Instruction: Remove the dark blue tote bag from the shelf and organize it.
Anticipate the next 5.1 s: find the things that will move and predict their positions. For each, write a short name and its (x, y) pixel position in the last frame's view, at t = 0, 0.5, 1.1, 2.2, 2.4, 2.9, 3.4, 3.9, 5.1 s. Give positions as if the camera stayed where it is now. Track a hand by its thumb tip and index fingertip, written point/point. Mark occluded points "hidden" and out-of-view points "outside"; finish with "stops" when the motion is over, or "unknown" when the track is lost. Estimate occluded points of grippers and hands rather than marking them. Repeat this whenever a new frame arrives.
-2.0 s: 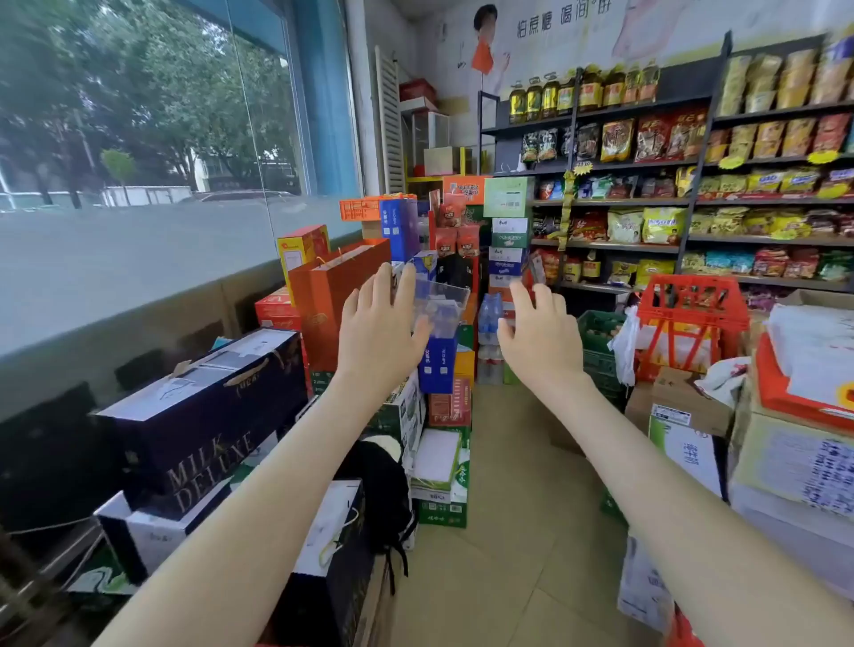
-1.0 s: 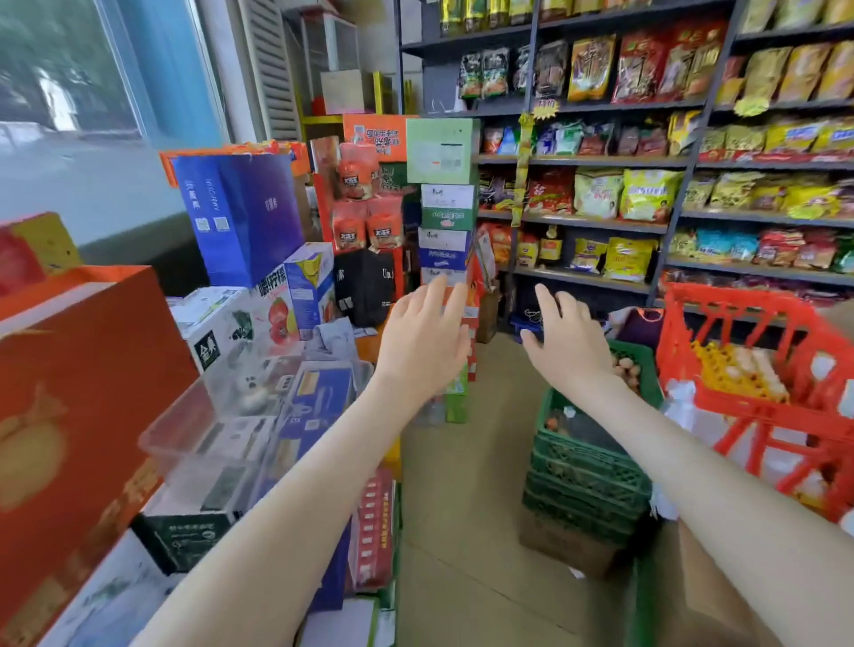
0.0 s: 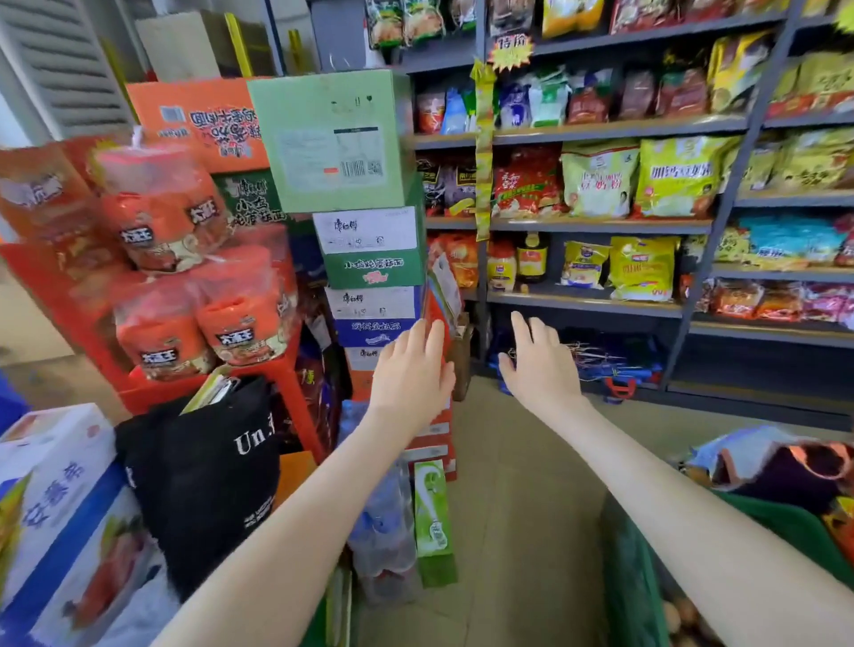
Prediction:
dark blue Milk Deluxe bag: hidden hidden hidden (555, 329) (555, 329) (555, 334) (572, 339) (577, 345) (578, 417)
left hand: (446, 361)/(435, 323) (512, 287)/(509, 265) (570, 263)/(566, 250) (553, 340)/(550, 330) (553, 341)/(551, 330) (546, 350)/(553, 341) (568, 362)/(572, 348) (562, 370)/(569, 371) (554, 423)/(555, 412)
right hand: (501, 349)/(519, 308) (551, 285)/(560, 260) (603, 270)/(611, 255) (570, 342)/(574, 333) (566, 342)/(567, 330) (570, 356)/(570, 347) (594, 361)/(585, 345) (598, 362)/(615, 357) (587, 442)/(585, 421)

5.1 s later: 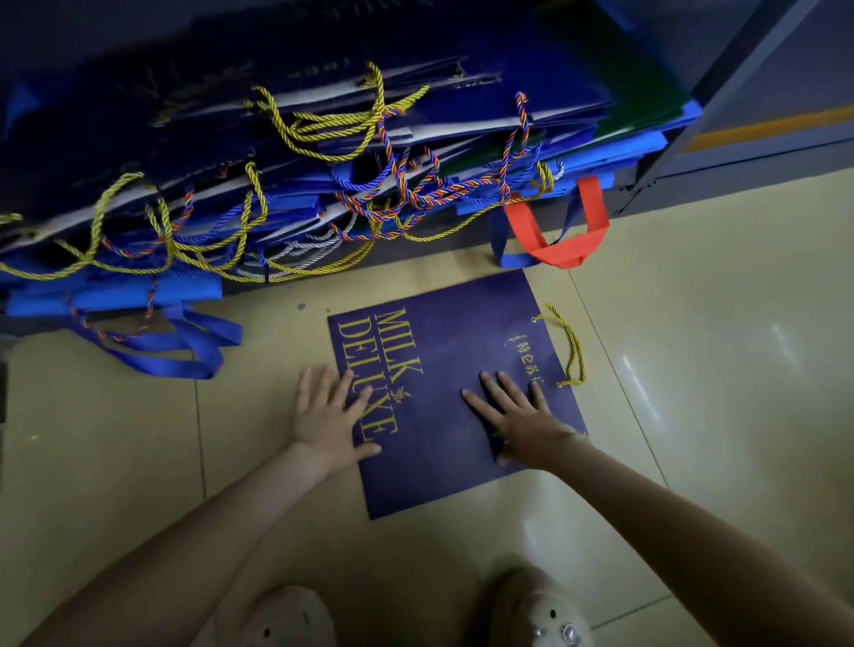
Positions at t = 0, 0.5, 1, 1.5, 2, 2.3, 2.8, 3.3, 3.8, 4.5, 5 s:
dark blue Milk Deluxe bag: (451, 387) (406, 342) (406, 342) (406, 342) (406, 342) hidden hidden hidden hidden hidden hidden
dark blue Milk Deluxe bag: (307, 53) (307, 53) (293, 60) (362, 225) (431, 397) (431, 390) (429, 339) (426, 346) (419, 384) stops
dark blue Milk Organic bag: hidden hidden hidden (356, 55) (356, 55) (356, 55) (356, 55) (356, 55) (356, 55) (273, 131) (335, 230)
left hand: (380, 438)/(369, 378) (317, 170)/(307, 74) (295, 161)/(278, 132) (400, 307)/(399, 223) (401, 488)/(407, 408) (376, 477)/(382, 392) (399, 447)/(401, 380) (396, 433)/(407, 400) (325, 233)/(326, 157) (308, 199)/(321, 178) (318, 335)/(325, 298)
right hand: (495, 453)/(470, 382) (413, 148)/(380, 47) (429, 77)/(494, 21) (521, 237)/(557, 120) (489, 355)/(511, 271) (489, 481)/(444, 418) (490, 426)/(457, 390) (499, 446)/(446, 419) (440, 234)/(397, 153) (392, 217)/(348, 109) (469, 364)/(406, 272)

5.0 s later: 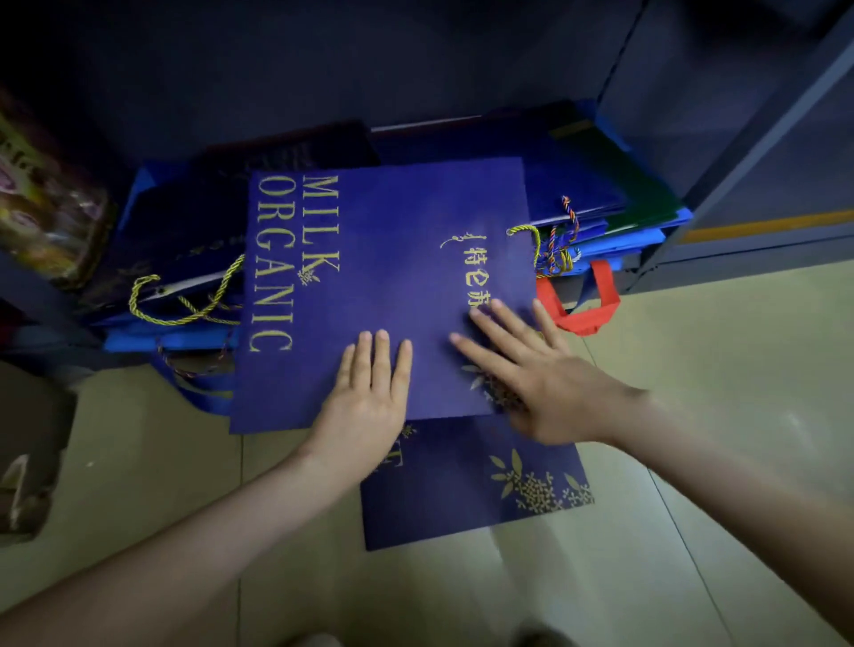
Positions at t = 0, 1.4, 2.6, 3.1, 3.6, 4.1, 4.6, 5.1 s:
dark blue Milk Organic bag: (387, 293) (443, 332) (496, 379) (447, 434) (446, 428) (444, 410) (437, 400) (437, 400)
dark blue Milk Deluxe bag: (187, 227) (187, 227) (187, 227) (187, 227) (187, 227) (187, 227) (187, 227) (193, 158)
left hand: (383, 378)/(384, 348) (368, 340)/(377, 326) (421, 302)/(435, 289) (402, 413)/(420, 346) (417, 522)/(428, 446) (427, 532)/(448, 441) (406, 320)/(409, 264) (280, 277)/(298, 241)
right hand: (507, 412)/(460, 330) (499, 323)/(486, 310) (579, 312)/(568, 287) (486, 426)/(459, 351) (503, 516)/(502, 429) (520, 448)/(546, 377) (467, 285)/(453, 224) (430, 268)/(449, 204)

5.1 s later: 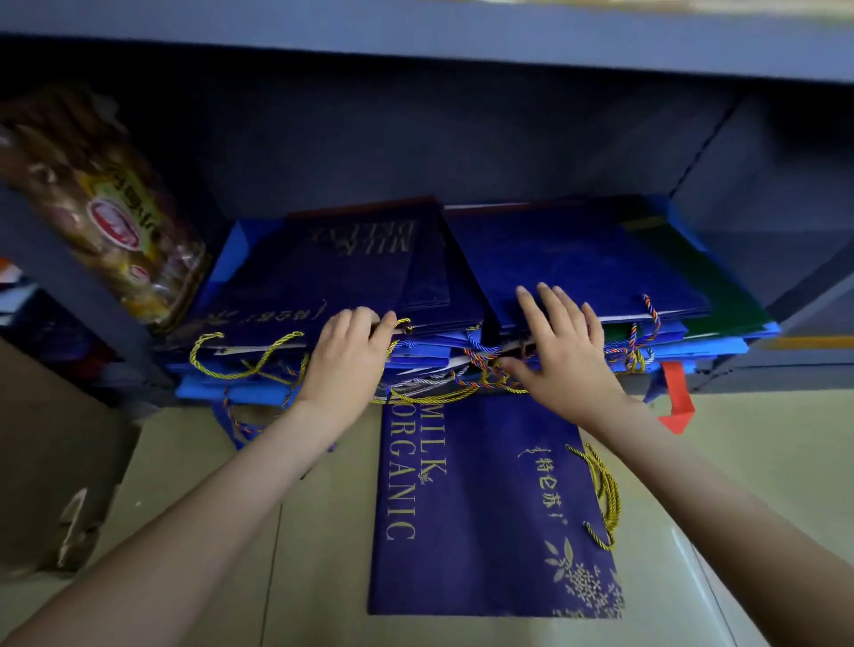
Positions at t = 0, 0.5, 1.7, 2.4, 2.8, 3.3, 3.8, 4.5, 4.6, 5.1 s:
dark blue Milk Deluxe bag: (320, 273) (397, 363) (494, 576) (502, 501) (492, 494) (483, 506) stops
dark blue bag with red stripe: hidden hidden (348, 267) (348, 267) (348, 267) (348, 267) (348, 267) (345, 263) (338, 260) (389, 315)
left hand: (352, 351)/(373, 317) (458, 466)/(479, 418) (411, 492)/(402, 434) (489, 614)/(476, 514) (430, 589)/(453, 549) (428, 491)/(440, 447) (386, 359)/(355, 296) (369, 303)/(384, 277) (365, 295)/(371, 284) (355, 480)/(363, 359)
right hand: (499, 358)/(523, 297) (521, 406)/(504, 354) outside/(507, 586) (537, 638)/(485, 557) (538, 617)/(515, 555) (517, 552)/(491, 485) (483, 410)/(458, 344) (453, 324)/(446, 282) (450, 324)/(435, 269) (539, 332)/(501, 300)

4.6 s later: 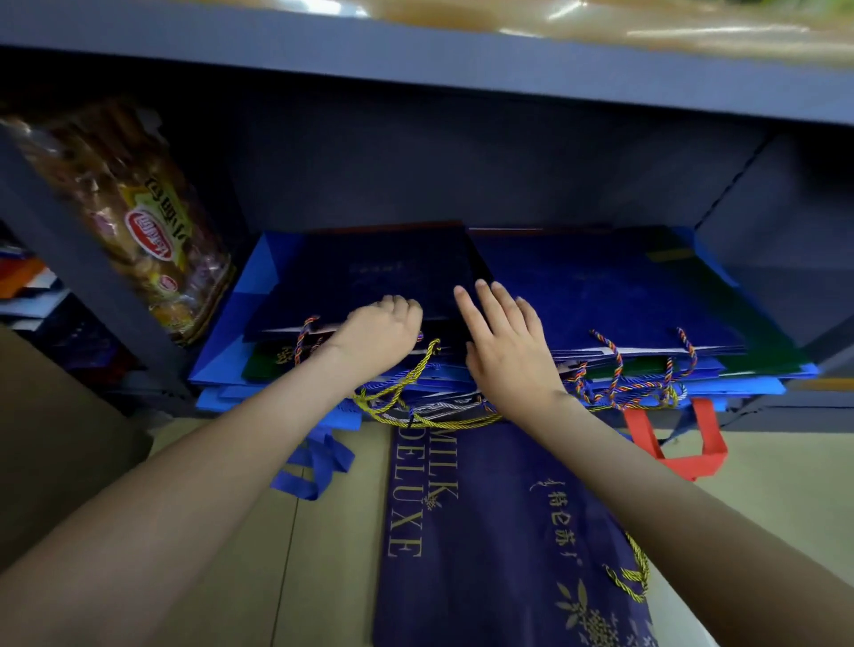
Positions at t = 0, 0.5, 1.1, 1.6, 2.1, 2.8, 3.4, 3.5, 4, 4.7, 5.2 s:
dark blue bag with red stripe: (367, 280) (421, 341) (460, 396) (508, 420) (794, 527) outside outside (754, 634) stops
dark blue Milk Deluxe bag: hidden (377, 319) (377, 319) (377, 319) (377, 319) (377, 319) (377, 319) (377, 319) (383, 325) (440, 384) (458, 402)
left hand: (395, 318)/(399, 306) (382, 512)/(393, 384) (472, 514)/(476, 467) (467, 469)/(474, 437) (559, 496)/(563, 463) outside/(620, 574) outside/(609, 547) (589, 563)/(610, 491) (377, 414)/(374, 354) (324, 441)/(370, 390) (392, 492)/(397, 452)
right hand: (480, 350)/(467, 295) (575, 364)/(535, 330) (511, 533)/(514, 410) (509, 554)/(525, 437) (689, 542)/(652, 464) outside (722, 646)/(701, 581) (723, 590)/(699, 550) (513, 424)/(490, 358) (605, 439)/(539, 402) (510, 530)/(467, 437)

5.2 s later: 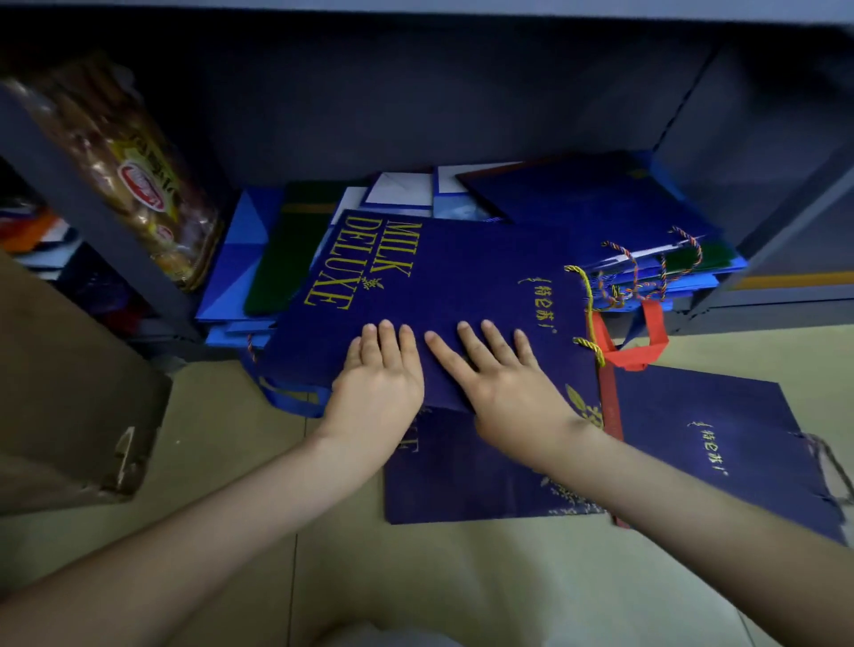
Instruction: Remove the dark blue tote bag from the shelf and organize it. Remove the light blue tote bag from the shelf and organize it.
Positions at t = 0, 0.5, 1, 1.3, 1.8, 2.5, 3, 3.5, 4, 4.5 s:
dark blue Milk Deluxe bag: (434, 313) (266, 414) (286, 452) (348, 448) (428, 437) (478, 419) (465, 425) (453, 430) stops
dark blue bag with red stripe: (587, 207) (587, 207) (587, 207) (587, 207) (587, 207) (587, 207) (587, 207) (587, 207) (576, 207) (527, 246)
left hand: (377, 370)/(381, 346) (342, 518)/(303, 405) (297, 554)/(293, 489) (356, 576)/(370, 488) (410, 544)/(427, 476) (464, 527)/(484, 477) (432, 481)/(413, 420) (405, 344)/(405, 293) (451, 289)/(430, 240) (456, 306)/(484, 276)
right hand: (475, 395)/(436, 325) (370, 452)/(331, 443) (383, 500)/(312, 507) (445, 504)/(377, 508) (536, 500)/(478, 469) (538, 482)/(554, 418) (537, 483)/(548, 402) (512, 359)/(521, 325) (563, 296)/(565, 254) (577, 372)/(567, 334)

